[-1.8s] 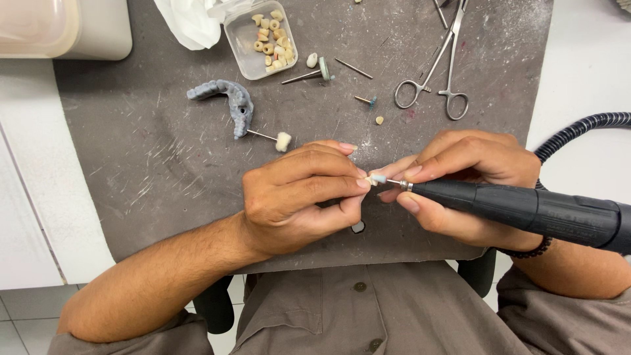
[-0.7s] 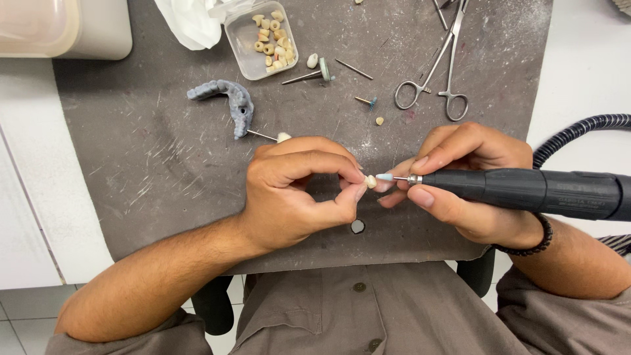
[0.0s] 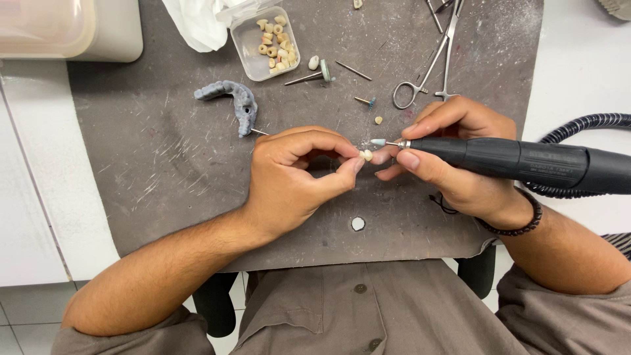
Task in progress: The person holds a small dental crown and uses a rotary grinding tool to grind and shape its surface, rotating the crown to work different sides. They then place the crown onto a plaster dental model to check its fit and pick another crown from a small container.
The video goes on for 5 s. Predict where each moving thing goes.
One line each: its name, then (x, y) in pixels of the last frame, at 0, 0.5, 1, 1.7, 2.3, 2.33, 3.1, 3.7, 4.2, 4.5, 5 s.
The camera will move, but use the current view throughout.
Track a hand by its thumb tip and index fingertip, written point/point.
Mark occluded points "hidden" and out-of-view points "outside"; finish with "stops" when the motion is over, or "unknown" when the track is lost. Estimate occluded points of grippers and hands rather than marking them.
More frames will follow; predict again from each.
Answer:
black rotary grinding handpiece: (513, 160) (509, 154) (507, 160) (516, 160) (509, 167) (508, 167) (511, 165) (514, 164) (512, 167) (511, 168) (491, 180)
left hand: (355, 163)/(353, 155) (355, 162)/(355, 154) (355, 164)/(354, 154) (356, 167)/(354, 160) (357, 173)/(357, 166) (357, 173)/(357, 166) (357, 172)/(357, 167) (357, 173)/(351, 162) (356, 173)/(351, 163) (355, 174)/(352, 164) (346, 160)/(349, 149)
right hand: (408, 148)/(414, 134) (401, 152)/(407, 139) (398, 157)/(408, 142) (404, 163)/(410, 149) (398, 166)/(404, 151) (398, 166)/(404, 151) (400, 164)/(408, 150) (404, 166)/(409, 150) (403, 172)/(406, 155) (403, 173)/(407, 156) (393, 151)/(401, 117)

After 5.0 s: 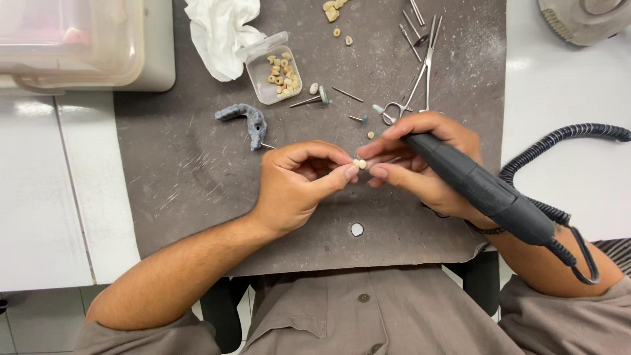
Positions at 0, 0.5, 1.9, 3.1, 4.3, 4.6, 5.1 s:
small ivory dental crown: (360, 164) (363, 164) (377, 144) (386, 154) stops
black rotary grinding handpiece: (475, 183) (468, 192) (490, 172) (503, 177) (490, 202) (485, 210) (530, 179)
left hand: (346, 171)/(348, 162) (351, 169)/(352, 160) (369, 157)/(373, 143) (379, 169)/(383, 155) (376, 166)/(381, 154) (377, 167)/(381, 151) (374, 159)/(377, 149)
right hand: (387, 162)/(392, 132) (375, 167)/(390, 134) (393, 148)/(410, 108) (397, 154)/(419, 113) (394, 158)/(426, 123) (394, 157)/(423, 128) (417, 151)/(426, 135)

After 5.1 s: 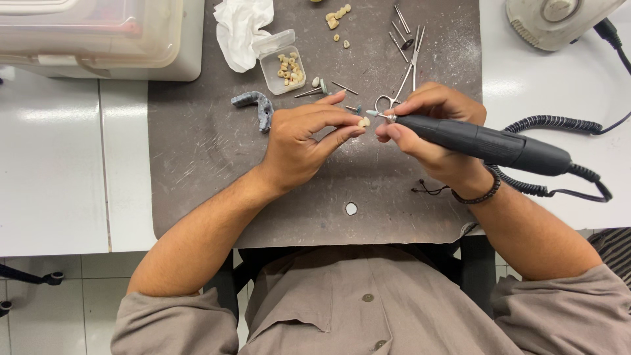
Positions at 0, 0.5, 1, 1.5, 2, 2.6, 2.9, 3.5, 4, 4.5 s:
small ivory dental crown: (364, 122) (364, 122) (366, 124) (366, 123) (365, 123) (364, 123) (366, 123) (351, 110) (352, 107) (350, 114)
black rotary grinding handpiece: (478, 141) (483, 136) (481, 139) (481, 138) (484, 135) (484, 134) (486, 134) (501, 121) (496, 115) (499, 103)
left hand: (358, 129)/(360, 120) (358, 129)/(359, 123) (359, 131)/(360, 123) (358, 131)/(361, 125) (360, 130)/(362, 120) (359, 128)/(361, 120) (360, 129)/(362, 122) (344, 113)/(342, 111) (350, 122)/(346, 113) (327, 93)/(317, 96)
right hand: (392, 124)/(398, 110) (392, 126)/(400, 116) (393, 124)/(401, 114) (392, 125)/(400, 115) (397, 123)/(405, 115) (395, 127)/(403, 118) (396, 125)/(403, 118) (443, 76)/(424, 72) (446, 73)/(417, 78) (444, 75)/(410, 99)

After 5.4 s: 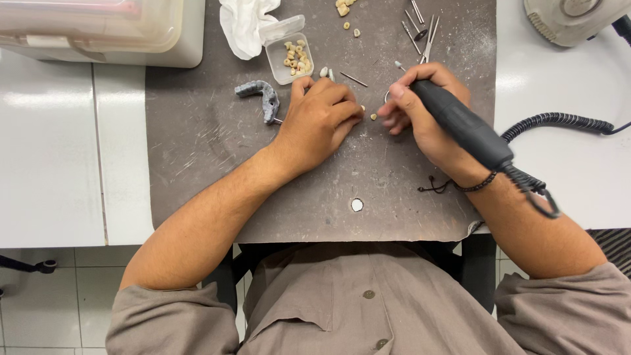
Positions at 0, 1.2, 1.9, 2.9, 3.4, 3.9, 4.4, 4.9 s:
small ivory dental crown: (361, 108) (356, 110) (356, 110) (356, 110) (348, 130) (331, 303) (337, 335) (334, 319)
black rotary grinding handpiece: (459, 120) (454, 52) (471, 95) stops
left hand: (357, 123)/(359, 115) (328, 71)/(318, 84) (272, 193)/(257, 167) (231, 201)/(229, 193) (245, 199)/(239, 192) (328, 297)/(319, 289) (330, 321)/(328, 315) (330, 308)/(328, 299)
right hand: (399, 87)/(402, 84) (430, 66)/(452, 19) (387, 104)/(392, 80) (379, 117)/(367, 99) (352, 132)/(352, 124) (342, 289)/(337, 277) (340, 325)/(342, 312) (340, 311)/(342, 293)

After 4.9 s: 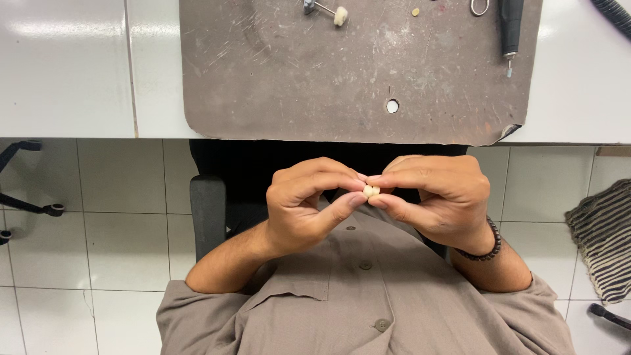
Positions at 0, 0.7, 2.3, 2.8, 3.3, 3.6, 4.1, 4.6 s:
small ivory dental crown: (371, 191) (374, 193) (365, 163) (393, 63) outside stops
left hand: (360, 196)/(360, 185) (363, 202)/(363, 190) (350, 170)/(352, 161) (311, 105)/(303, 79) (282, 93)/(257, 44) (276, 109)/(253, 58) (277, 107)/(254, 60) (280, 102)/(256, 57)
right hand: (372, 196)/(375, 177) (379, 197)/(378, 186) (373, 160)/(379, 148) unknown

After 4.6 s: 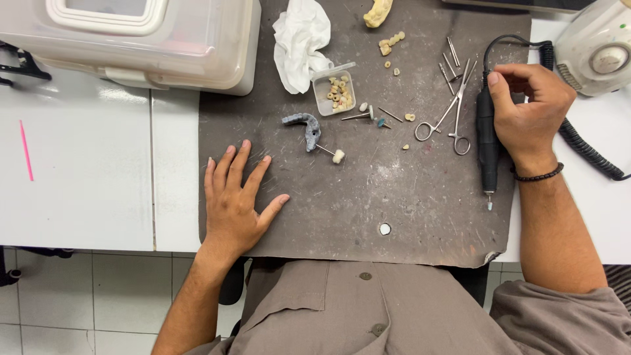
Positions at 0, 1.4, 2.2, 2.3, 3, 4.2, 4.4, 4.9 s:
yellow plaster dental model: (378, 12) outside (342, 118) (343, 127) (343, 127) (341, 128) (340, 127) (340, 121)
left hand: (285, 199)/(266, 161) (317, 108)/(318, 88) (330, 158)/(320, 130) (330, 169)/(321, 140) (333, 164)/(318, 142) (321, 134)/(311, 136) (326, 136)/(312, 135) (334, 136)/(317, 129)
right hand: (497, 76)/(497, 75) (372, 36)/(372, 5) (370, 160)/(359, 124) (371, 170)/(369, 127) (376, 175)/(382, 134) (375, 143)/(376, 133) (373, 142)/(379, 128) (366, 151)/(380, 125)

